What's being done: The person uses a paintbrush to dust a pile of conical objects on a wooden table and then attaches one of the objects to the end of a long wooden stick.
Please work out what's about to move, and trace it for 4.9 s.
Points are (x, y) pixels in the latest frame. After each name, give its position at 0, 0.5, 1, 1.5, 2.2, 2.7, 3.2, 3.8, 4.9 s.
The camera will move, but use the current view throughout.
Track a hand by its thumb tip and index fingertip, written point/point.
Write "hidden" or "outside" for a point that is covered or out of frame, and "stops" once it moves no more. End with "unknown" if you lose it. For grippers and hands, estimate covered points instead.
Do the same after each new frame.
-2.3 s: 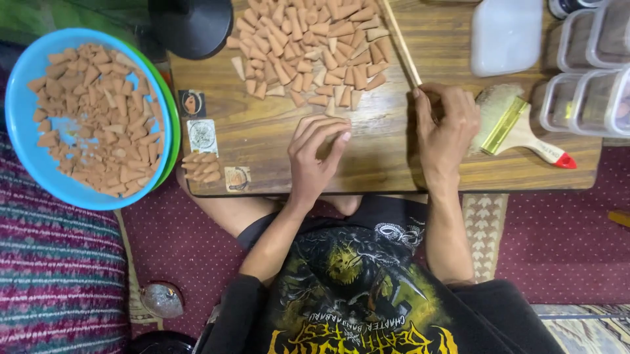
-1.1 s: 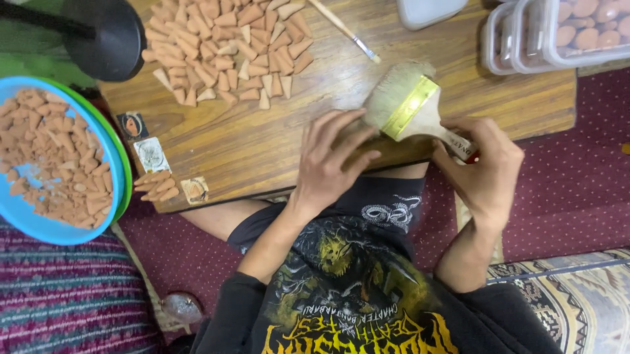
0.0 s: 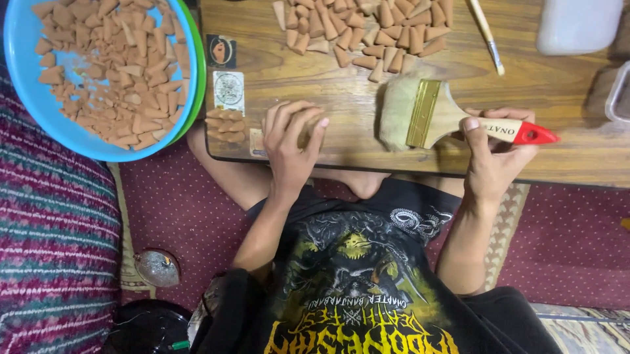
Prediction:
wide paintbrush with red-tipped handle: (438, 116) (293, 87) (395, 119) (321, 112) (324, 102) (248, 65) (326, 106) (316, 136) (403, 139)
left hand: (324, 119)/(322, 113) (230, 154)/(240, 113) (249, 161)/(269, 117) (227, 179)/(238, 132) (197, 196)/(200, 158) (179, 181)/(177, 142) (193, 188)/(188, 146) (236, 215)/(235, 175) (241, 187)/(247, 155)
right hand: (472, 115)/(497, 117) (312, 86)/(332, 85) (424, 111)/(440, 114) (342, 112)/(371, 108) (358, 99)/(380, 95) (267, 69)/(298, 34) (328, 93)/(352, 83) (329, 131)/(352, 136) (425, 128)/(446, 126)

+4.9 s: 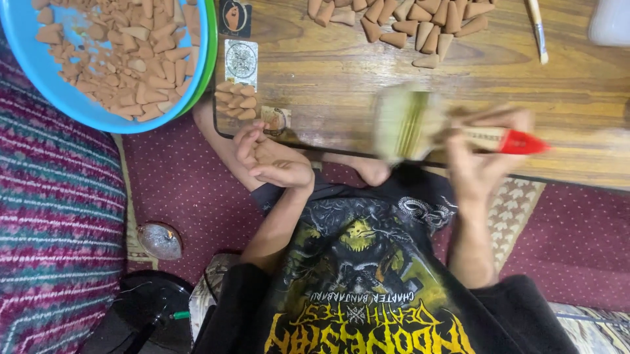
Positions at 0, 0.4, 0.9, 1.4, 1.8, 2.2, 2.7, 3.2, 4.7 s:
wide paintbrush with red-tipped handle: (428, 128) (433, 125) (501, 106) (496, 103) (498, 99) (499, 99) (502, 94) (507, 93) (523, 96)
pile of terracotta-coloured cones: (404, 17) (404, 17) (404, 17) outside outside outside outside outside outside
left hand: (249, 168)/(258, 135) (283, 137)/(285, 121) (375, 93)/(367, 82) (369, 49)/(375, 25) (410, 12)/outside (394, 52)/(396, 15) (391, 61)/(389, 34) (395, 7)/outside (391, 24)/outside
right hand: (453, 117)/(477, 116) (467, 117)/(497, 124) (550, 112)/(593, 104) (548, 95)/(583, 80) (546, 87)/(583, 75) (550, 85)/(583, 74) (551, 79)/(586, 68) (561, 81)/(588, 68) (574, 85)/(598, 75)

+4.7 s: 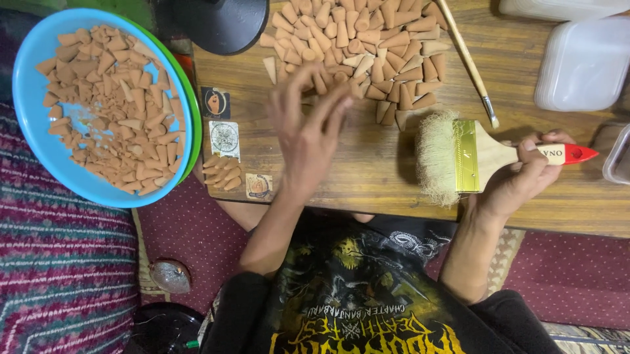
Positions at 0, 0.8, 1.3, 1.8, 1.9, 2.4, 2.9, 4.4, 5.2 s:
wide paintbrush with red-tipped handle: (480, 155) (496, 164) (489, 160) (477, 154) (486, 152) (496, 155) (479, 155) (500, 163) (486, 158)
pile of terracotta-coloured cones: (354, 54) (354, 50) (352, 47) (352, 50) (355, 52) (350, 43) (353, 41) (351, 36) (357, 38)
left hand: (351, 102)/(346, 82) (385, 118)/(370, 101) (370, 124)/(368, 102) (355, 89)/(318, 42) (356, 105)/(338, 73) (409, 131)/(387, 110) (345, 96)/(311, 68) (400, 113)/(383, 80) (348, 98)/(295, 37)
right hand: (525, 147)/(544, 140) (546, 158)/(565, 153) (536, 151)/(556, 147) (521, 144)/(536, 140) (534, 144)/(551, 140) (541, 148)/(561, 145) (524, 143)/(543, 140) (549, 155)/(569, 155) (534, 150)/(552, 151)

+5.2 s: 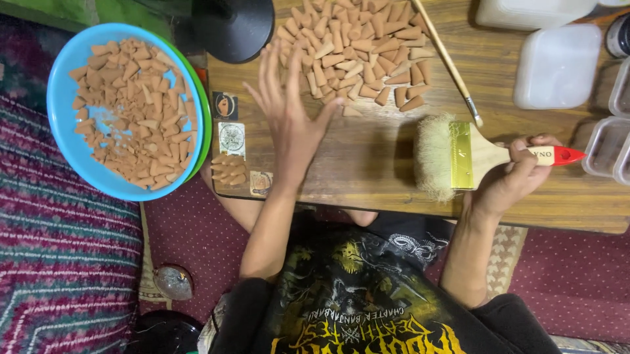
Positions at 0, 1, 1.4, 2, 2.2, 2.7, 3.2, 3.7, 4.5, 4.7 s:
wide paintbrush with red-tipped handle: (474, 154) (311, 130) (343, 159) (290, 196) (330, 194) (330, 140) (341, 155) (324, 172) (365, 189) (293, 204)
pile of terracotta-coloured cones: (354, 51) (346, 63) stops
left hand: (343, 98)/(296, 45) (278, 102)/(267, 97) (279, 124)/(274, 115) (219, 180)/(217, 168) (195, 209)/(219, 182) (209, 208)/(241, 179) (219, 178)/(255, 156) (212, 203)/(250, 163) (185, 254)/(198, 202) (176, 260)/(181, 219)
right hand: (517, 144)/(534, 144) (331, 127)/(348, 119) (361, 157)/(386, 157) (300, 189)/(322, 186) (339, 185)/(355, 187) (348, 130)/(374, 131) (359, 138)/(380, 137) (339, 165)/(359, 162) (385, 181)/(407, 196) (308, 191)/(327, 194)

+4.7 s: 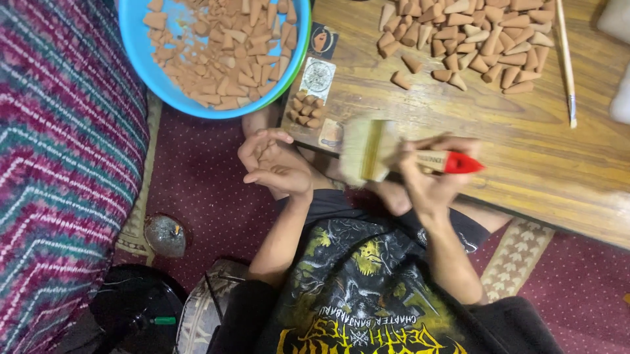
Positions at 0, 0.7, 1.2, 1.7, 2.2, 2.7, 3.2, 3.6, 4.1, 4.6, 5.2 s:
wide paintbrush with red-tipped handle: (386, 152) (484, 165) (503, 171) (488, 164) (447, 155) (529, 181) (533, 180) (505, 135) (538, 168) (565, 195) (537, 194)
left hand: (245, 182)/(263, 137) (333, 167)/(383, 119) (382, 124)/(400, 103) (400, 128)/(408, 121) (363, 108)/(397, 97) (360, 120)/(395, 106) (362, 121)/(398, 108) (376, 115)/(418, 107) (403, 102)/(430, 105) (407, 110)/(430, 108) (398, 115)/(425, 110)
right hand: (408, 142)/(433, 147) (503, 165)/(534, 171) (534, 162)/(573, 162) (506, 156)/(519, 172) (464, 150)/(482, 163) (578, 188)/(569, 197) (578, 183)/(570, 193) (542, 133)/(544, 142) (580, 177)/(580, 184) (615, 202)/(620, 211) (580, 197)/(586, 207)

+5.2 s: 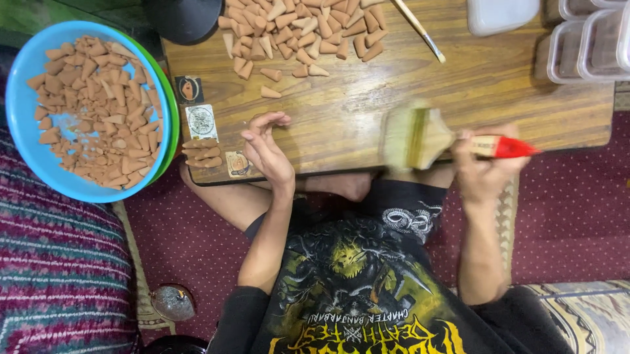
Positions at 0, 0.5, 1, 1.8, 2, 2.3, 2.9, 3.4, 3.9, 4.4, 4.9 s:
wide paintbrush with red-tipped handle: (430, 140) (380, 144) (402, 137) (505, 134) (530, 126) (439, 106) (550, 132) (534, 140) (473, 121) (440, 115) (427, 113)
left hand: (245, 135)/(281, 116) (248, 133)/(288, 113) (195, 169)/(240, 135) (278, 140)/(320, 119) (304, 130)/(345, 112) (316, 121)/(355, 105) (383, 96)/(394, 100) (384, 98)/(391, 95) (412, 122)/(418, 107) (446, 137)/(440, 108) (428, 118)/(420, 108)
right hand: (465, 127)/(475, 134) (409, 134)/(417, 137) (410, 132)/(419, 135) (555, 138)/(582, 146) (587, 139)/outside (470, 102)/(478, 108) (609, 142)/(609, 154) (570, 137)/(572, 144) (461, 123)/(479, 114) (477, 132)/(467, 113) (616, 161)/(619, 150)

